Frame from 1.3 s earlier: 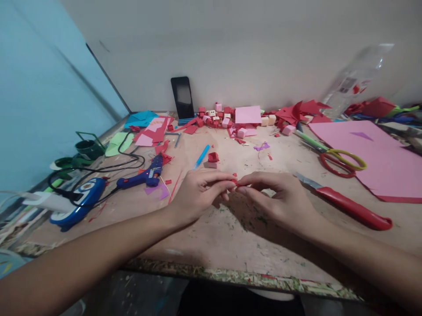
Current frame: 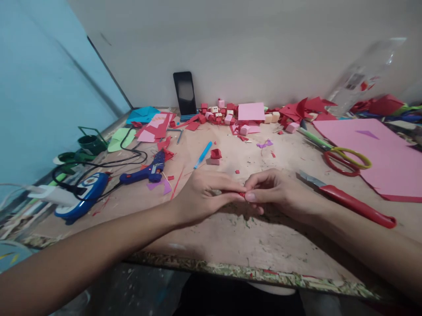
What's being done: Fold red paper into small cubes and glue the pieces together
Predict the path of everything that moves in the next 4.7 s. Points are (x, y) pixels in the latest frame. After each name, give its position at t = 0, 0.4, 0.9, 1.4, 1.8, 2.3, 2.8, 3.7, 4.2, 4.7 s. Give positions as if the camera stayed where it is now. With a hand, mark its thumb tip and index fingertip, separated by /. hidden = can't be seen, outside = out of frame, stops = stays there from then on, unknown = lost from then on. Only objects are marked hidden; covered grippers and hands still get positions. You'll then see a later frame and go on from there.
small folded red paper piece: (243, 194) (242, 191) (243, 195) (244, 198) (242, 192) (241, 194) (242, 200) (242, 191) (241, 186) (242, 185)
left hand: (244, 200)/(250, 201) (244, 198)/(252, 196) (247, 203)/(246, 198) (249, 207)/(239, 201) (247, 199)/(241, 195) (245, 201)/(241, 196) (242, 208)/(241, 201) (246, 198)/(244, 193) (244, 190)/(240, 189) (249, 188)/(236, 186)
right hand: (241, 200)/(246, 203) (240, 196)/(247, 197) (240, 195)/(246, 200) (237, 200)/(247, 202) (240, 195)/(243, 199) (239, 193)/(246, 199) (244, 195)/(242, 202) (247, 189)/(244, 199) (245, 189)/(241, 198) (241, 190)/(237, 194)

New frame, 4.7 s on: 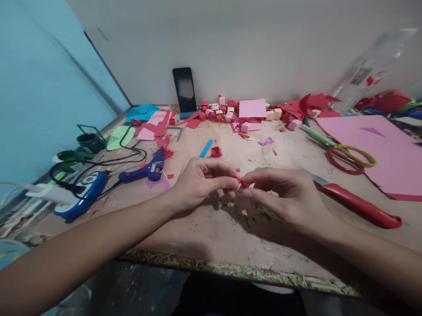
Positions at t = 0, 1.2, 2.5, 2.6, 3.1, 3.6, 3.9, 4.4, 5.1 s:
small folded red paper piece: (243, 183) (242, 182) (243, 191) (243, 192) (243, 191) (242, 189) (242, 197) stops
left hand: (250, 187)/(237, 185) (247, 185)/(241, 183) (247, 196)/(242, 193) (246, 197)/(243, 194) (244, 197)/(242, 189) (245, 194)/(232, 171) (245, 202)/(236, 174) (255, 205)/(240, 201) (242, 195)/(246, 198)
right hand: (242, 189)/(238, 193) (249, 187)/(244, 195) (244, 194)/(247, 199) (243, 196)/(246, 200) (243, 196)/(244, 199) (244, 197)/(235, 192) (239, 200)/(238, 207) (242, 198)/(242, 206) (237, 203)/(243, 198)

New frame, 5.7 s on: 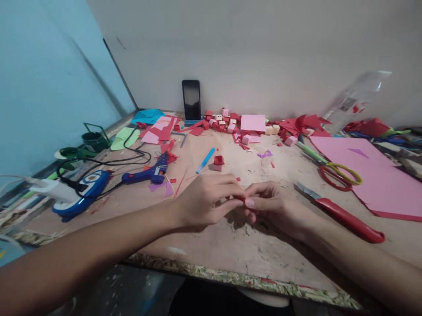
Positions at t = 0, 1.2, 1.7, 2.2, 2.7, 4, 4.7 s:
small folded red paper piece: (243, 200) (242, 201) (242, 202) (241, 203) (243, 199) (242, 186) (246, 200)
left hand: (245, 203)/(246, 204) (244, 202)/(248, 199) (247, 208)/(249, 203) (247, 208)/(247, 207) (245, 202)/(247, 200) (240, 187)/(239, 186) (247, 202)/(249, 204)
right hand: (242, 204)/(242, 205) (241, 206)/(242, 215) (240, 205)/(245, 213) (238, 206)/(242, 213) (243, 202)/(239, 205) (242, 192)/(241, 194) (241, 204)/(245, 204)

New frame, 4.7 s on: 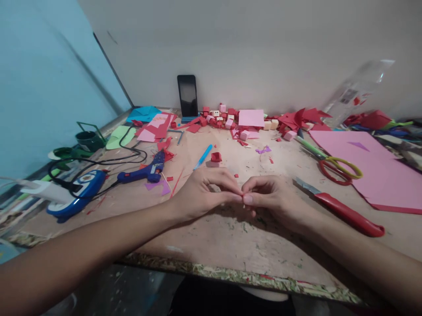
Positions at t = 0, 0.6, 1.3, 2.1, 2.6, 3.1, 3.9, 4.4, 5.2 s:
left hand: (244, 199)/(246, 201) (245, 205)/(248, 202) (243, 199)/(246, 201) (240, 197)/(239, 197) (239, 200)/(240, 199) (240, 199)/(241, 200) (242, 200)/(243, 203) (245, 204)/(245, 200) (241, 204)/(238, 204)
right hand: (237, 202)/(242, 201) (240, 207)/(247, 209) (238, 205)/(242, 203) (233, 199)/(241, 203) (234, 200)/(234, 205) (235, 201)/(235, 209) (236, 202)/(250, 217) (240, 195)/(250, 220) (244, 182)/(246, 197)

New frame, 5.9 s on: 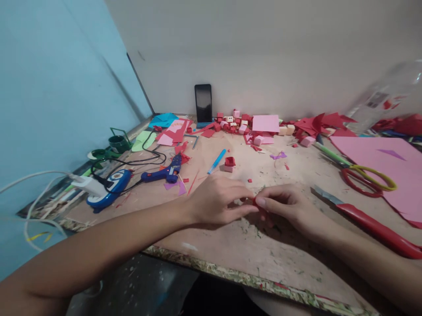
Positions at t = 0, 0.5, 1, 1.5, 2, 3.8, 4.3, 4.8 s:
small folded red paper piece: (255, 201) (253, 210) (252, 206) (251, 202) (253, 195) (259, 184) (254, 183) (253, 186)
left hand: (257, 210)/(253, 205) (253, 214)/(240, 213) (250, 216)/(238, 216) (255, 211)/(247, 206) (255, 204)/(253, 196) (167, 161)/(178, 155) (160, 177)/(169, 165) (162, 180)/(160, 176)
right hand: (251, 199)/(260, 219) (245, 212)/(260, 229) (246, 215)/(253, 228) (248, 203)/(261, 221) (250, 195)/(252, 207) (261, 185)/(259, 188) (257, 186)/(253, 188) (258, 189)/(254, 193)

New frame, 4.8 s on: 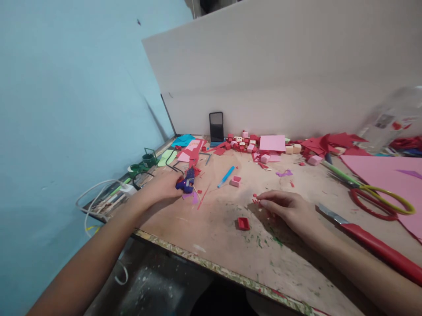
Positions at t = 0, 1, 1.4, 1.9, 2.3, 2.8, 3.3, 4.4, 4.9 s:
blue hot glue gun: (187, 183) (176, 179) (181, 186) (186, 192) (193, 203) (190, 204) (176, 193) (185, 192) (170, 179)
jagged red paper scrap: (194, 167) (196, 166) (198, 175) (200, 184) (205, 192) (205, 198) (201, 189) (202, 191) (198, 190)
right hand: (258, 202)/(256, 205) (257, 201)/(255, 205) (259, 201)/(255, 205) (259, 201)/(256, 204) (243, 199)/(239, 203) (220, 193)/(206, 195) (222, 198)/(211, 198) (215, 201)/(209, 202) (211, 194)/(201, 189)

